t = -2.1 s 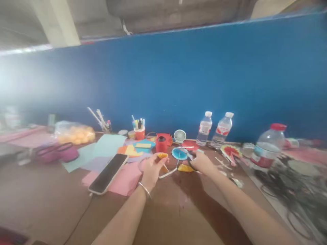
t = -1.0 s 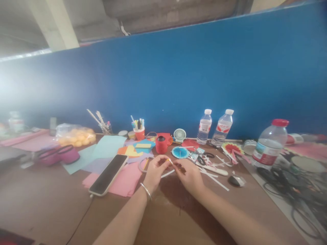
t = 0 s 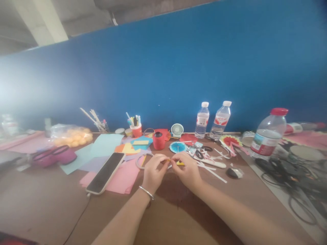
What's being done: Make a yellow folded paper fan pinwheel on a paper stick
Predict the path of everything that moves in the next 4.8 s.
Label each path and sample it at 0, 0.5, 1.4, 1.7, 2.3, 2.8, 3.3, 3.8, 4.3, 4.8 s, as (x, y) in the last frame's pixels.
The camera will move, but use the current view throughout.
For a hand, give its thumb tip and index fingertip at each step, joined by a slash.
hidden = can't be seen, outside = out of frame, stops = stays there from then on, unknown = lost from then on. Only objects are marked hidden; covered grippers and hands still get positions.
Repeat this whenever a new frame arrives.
yellow pleated paper fan: (170, 161) (171, 155) (173, 159) (177, 165) (173, 170) (174, 167) (172, 164) (174, 166) stops
left hand: (168, 163)/(171, 161) (161, 156)/(165, 166) (172, 167)/(172, 165) (176, 171)/(176, 169) (168, 160)/(168, 157) stops
right hand: (174, 161)/(172, 164) (179, 159)/(175, 161) (177, 150)/(176, 145) (176, 154)/(177, 146) (170, 163)/(175, 162) (171, 162)/(171, 161) (173, 160)/(170, 162) stops

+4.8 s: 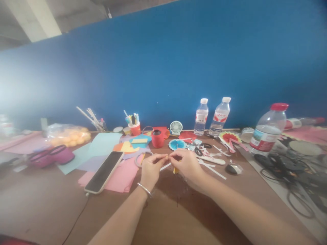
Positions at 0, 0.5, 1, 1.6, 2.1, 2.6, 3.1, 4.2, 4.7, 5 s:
yellow pleated paper fan: (172, 165) (172, 165) (171, 163) (170, 163) (170, 161) (169, 158) stops

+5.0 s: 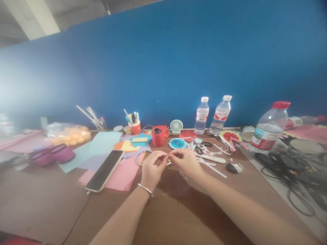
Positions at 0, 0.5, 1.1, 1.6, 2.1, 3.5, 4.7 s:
yellow pleated paper fan: (169, 157) (169, 156) (169, 158) (174, 164) stops

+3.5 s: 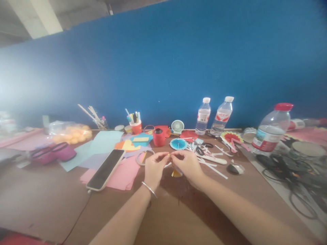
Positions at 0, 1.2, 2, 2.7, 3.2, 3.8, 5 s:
yellow pleated paper fan: (174, 167) (174, 166) (173, 165) (172, 163) (173, 164) (170, 156) (171, 157)

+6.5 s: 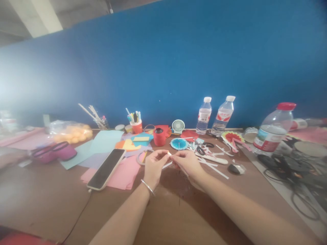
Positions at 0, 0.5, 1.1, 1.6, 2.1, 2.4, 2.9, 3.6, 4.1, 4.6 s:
yellow pleated paper fan: (171, 157) (169, 154) (167, 153) (173, 157) (174, 164) (174, 168) (171, 158) (174, 156) (179, 147) (177, 147)
left hand: (169, 156)/(167, 153) (168, 155)/(166, 152) (160, 151)/(158, 148) (167, 163)/(167, 160) (170, 156)/(171, 156) (172, 159)/(170, 155) (169, 158)/(168, 153) (170, 157)/(168, 156) (172, 158)/(171, 158) (173, 161)/(171, 161)
right hand: (172, 157)/(173, 163) (174, 156)/(171, 154) (174, 155)/(173, 154) (181, 148)/(182, 142) (174, 156)/(181, 143) (172, 161)/(177, 154) (173, 159)/(174, 157) (178, 155)/(176, 156) (175, 151)/(175, 156) (174, 153)/(173, 157)

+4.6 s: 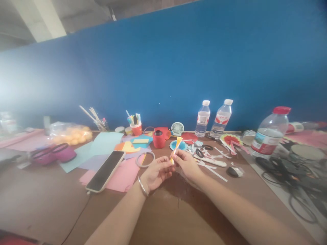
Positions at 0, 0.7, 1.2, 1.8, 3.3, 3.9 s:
yellow pleated paper fan: (176, 150) (167, 146) (172, 146) (177, 147) (176, 149) (175, 150)
left hand: (171, 163)/(170, 163) (169, 159)/(168, 156) (169, 158)/(172, 155) (170, 160)/(173, 159) (172, 160)/(172, 160) (170, 160)/(170, 161)

